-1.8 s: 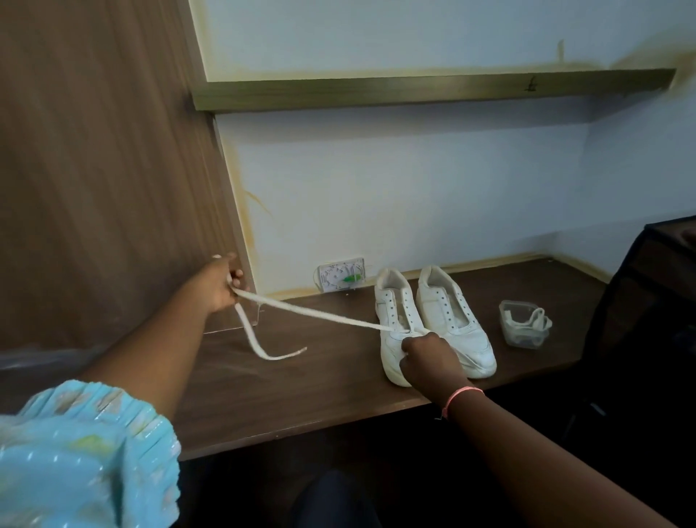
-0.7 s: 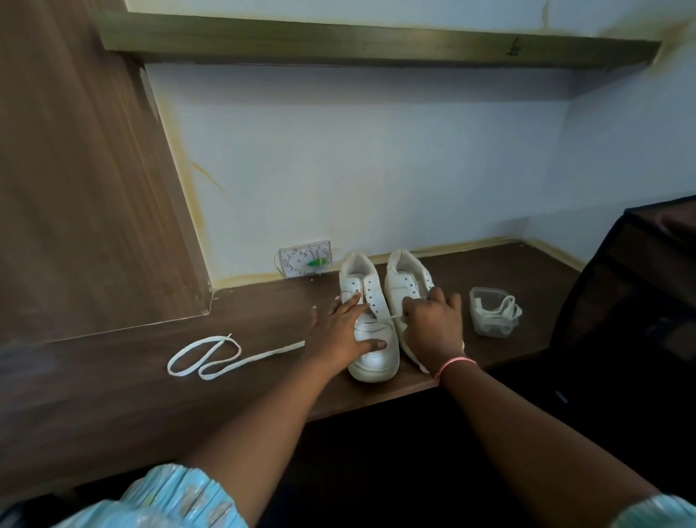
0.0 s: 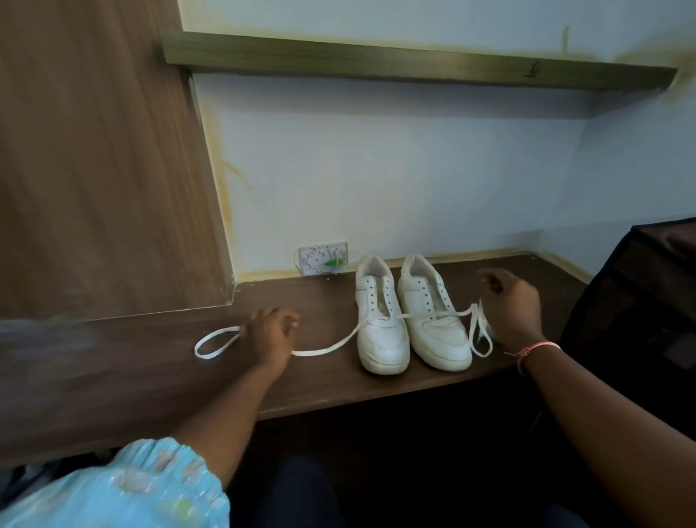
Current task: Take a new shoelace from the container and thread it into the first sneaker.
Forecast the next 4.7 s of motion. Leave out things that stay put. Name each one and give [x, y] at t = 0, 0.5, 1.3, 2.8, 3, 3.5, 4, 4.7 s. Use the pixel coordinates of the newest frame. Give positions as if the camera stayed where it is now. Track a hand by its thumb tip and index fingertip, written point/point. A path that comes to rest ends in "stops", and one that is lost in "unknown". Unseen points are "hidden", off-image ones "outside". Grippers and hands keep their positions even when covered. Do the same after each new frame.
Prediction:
white shoelace: [381, 319] [365, 322] [417, 176] [381, 319] [378, 326] [378, 323] [379, 321] [382, 317]
white sneaker: [381, 319] [381, 319] [381, 319] [381, 319] [381, 319] [384, 303] [380, 306] [380, 313]
left hand: [294, 327]/[297, 320] [245, 340]/[242, 343] outside [348, 277]/[351, 281] [355, 309]/[357, 314] [362, 315]/[361, 319] [356, 312]/[357, 317] [355, 295]/[357, 289]
right hand: [485, 281]/[477, 274] [419, 279]/[419, 280] outside [404, 278]/[404, 284] [392, 309]/[389, 309] [374, 321]/[390, 305] [373, 321]/[388, 306] [397, 296]/[393, 295]

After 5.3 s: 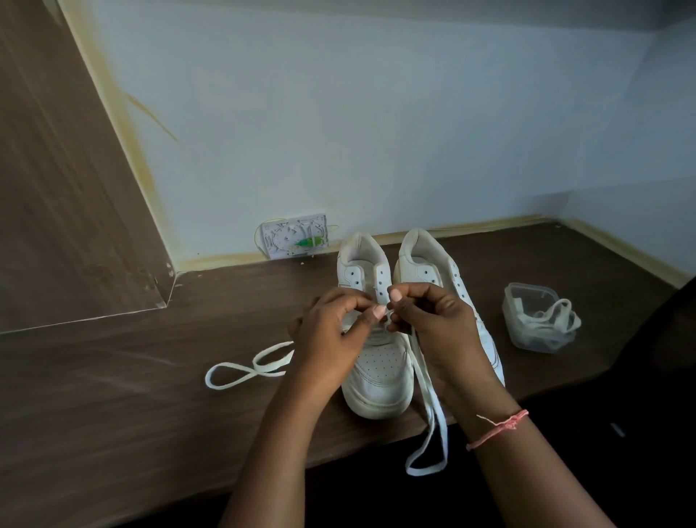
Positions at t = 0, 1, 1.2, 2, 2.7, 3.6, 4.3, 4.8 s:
white shoelace: [386, 332] [365, 329] [362, 331] [358, 332] [345, 338] [342, 340] [337, 346] [300, 350]
left hand: [384, 303]/[381, 299] [357, 318]/[356, 301] [359, 322]/[355, 305] [357, 317]/[350, 317] [327, 299]/[320, 307] [340, 300]/[329, 309] [343, 304]/[332, 310] [280, 295]/[276, 304]
right hand: [392, 296]/[391, 292] [372, 311]/[372, 308] [373, 308]/[371, 310] [366, 310]/[366, 309] [344, 350]/[382, 298] stops

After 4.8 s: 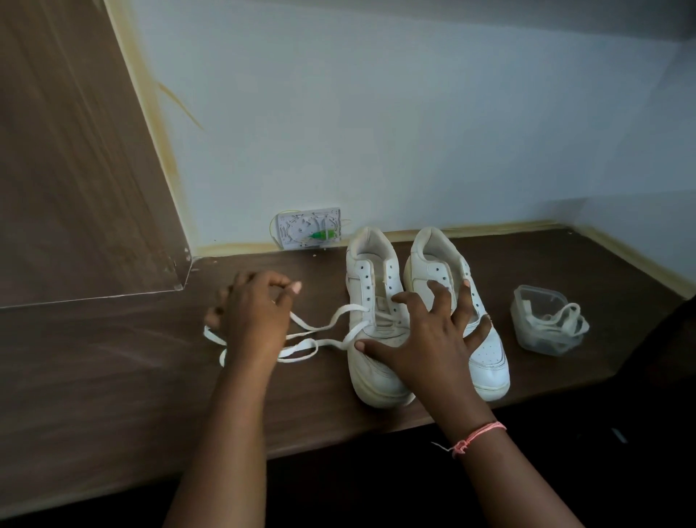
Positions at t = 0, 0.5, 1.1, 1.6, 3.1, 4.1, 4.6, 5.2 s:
white shoelace: [310, 337] [297, 335] [271, 336] [273, 334] [279, 336] [379, 313] [374, 312] [372, 311]
left hand: [294, 283]/[289, 292] [301, 329]/[292, 337] [385, 288]/[387, 285] [378, 300]/[379, 301] [381, 303]/[385, 304] [363, 291]/[375, 271] [340, 289]/[367, 282] [320, 306]/[346, 303]
right hand: [356, 339]/[395, 292] [354, 339]/[391, 292] [388, 311]/[401, 316] [380, 306]/[401, 309] [409, 306]/[399, 294] [496, 294]/[497, 275] [489, 289]/[492, 288] [489, 293]/[492, 290]

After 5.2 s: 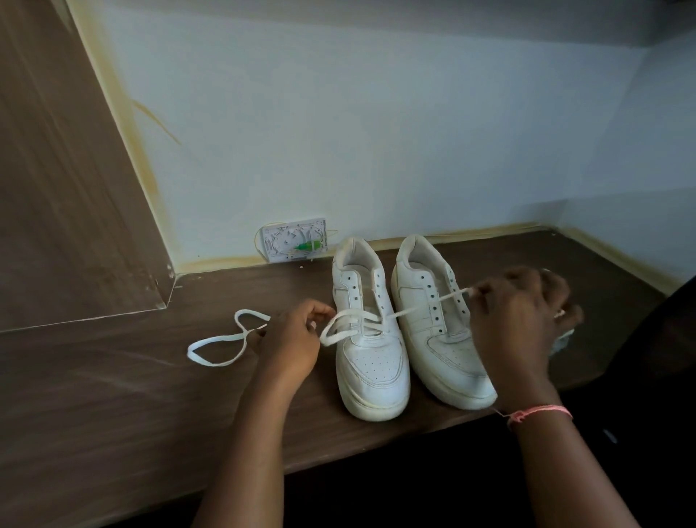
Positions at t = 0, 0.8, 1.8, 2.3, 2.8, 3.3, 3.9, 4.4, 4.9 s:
white shoelace: [359, 322] [359, 322] [370, 324] [345, 327] [366, 327] [372, 331] [378, 329] [399, 314] [376, 319]
left hand: [306, 319]/[333, 315] [328, 304]/[325, 317] [338, 307]/[333, 326] [256, 325]/[252, 323] [343, 285]/[335, 287] [371, 312]/[372, 308] [374, 307]/[373, 307] [377, 309]/[376, 300] [338, 301]/[367, 275]
right hand: [475, 299]/[478, 296] [468, 303]/[468, 300] [421, 320]/[423, 318] [403, 315]/[405, 297] [398, 307]/[406, 307] [379, 316]/[388, 324] [390, 304]/[390, 301] [448, 288]/[452, 285] [397, 316]/[398, 311]

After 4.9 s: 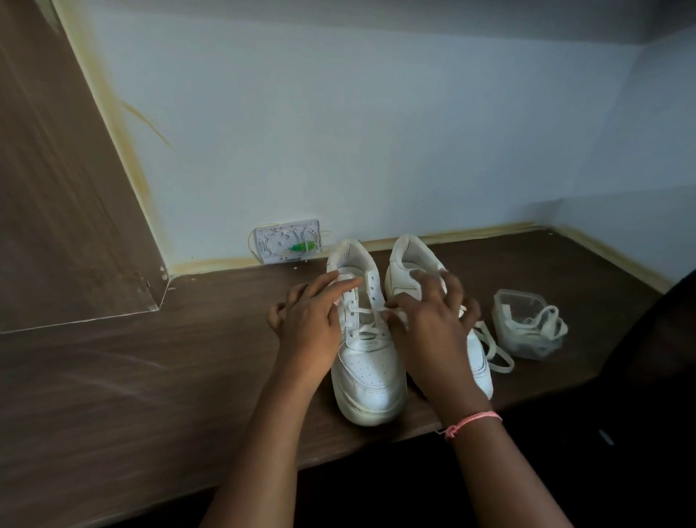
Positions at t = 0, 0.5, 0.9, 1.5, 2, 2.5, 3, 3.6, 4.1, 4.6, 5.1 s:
white shoelace: [368, 320] [380, 318] [402, 314] [386, 314] [408, 311] [451, 298] [439, 282] [448, 304] [425, 294] [380, 318] [381, 318]
left hand: [329, 302]/[358, 276] [328, 302]/[358, 276] [336, 297]/[358, 276] [388, 344]/[362, 277] [397, 325]/[379, 279] [364, 291]/[365, 269] [371, 262]/[376, 281] [453, 311]/[444, 325] [415, 294]/[416, 313] [386, 282]/[382, 264] [378, 278]/[375, 267]
right hand: [388, 317]/[390, 312] [406, 307]/[406, 300] [475, 296]/[477, 287] [407, 304]/[411, 294] [436, 287]/[455, 319] [524, 275]/[519, 310] [521, 271]/[537, 314] [456, 255]/[444, 270] [448, 260]/[437, 272] [381, 291]/[375, 279] [388, 278]/[388, 279]

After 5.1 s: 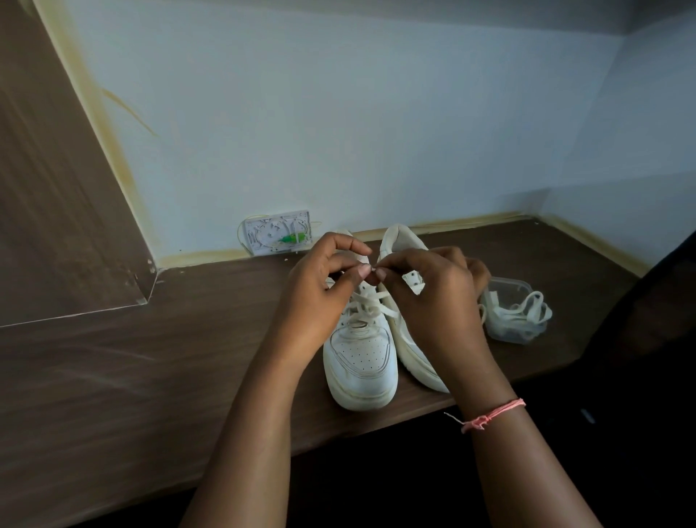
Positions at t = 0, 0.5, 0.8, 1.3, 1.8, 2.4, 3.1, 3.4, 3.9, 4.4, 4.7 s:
white shoelace: [372, 305] [414, 303] [389, 302] [359, 307] [356, 319] [352, 316] [361, 310] [337, 301] [350, 310] [346, 309] [337, 305]
left hand: [368, 265]/[366, 254] [407, 307]/[400, 301] [391, 303]/[395, 309] [327, 283]/[336, 271] [340, 314]/[343, 289] [341, 301]/[336, 300] [327, 290]/[312, 297] [271, 260]/[273, 279] [338, 290]/[329, 303] [334, 281]/[320, 294] [296, 273]/[302, 286]
right hand: [378, 265]/[378, 266] [431, 253]/[430, 256] [401, 263]/[395, 263] [365, 295]/[359, 292] [356, 295]/[351, 291] [350, 292]/[348, 285] [334, 327]/[393, 260] [333, 330]/[392, 267] [334, 330]/[391, 278] [333, 332]/[385, 283] [333, 332]/[379, 291]

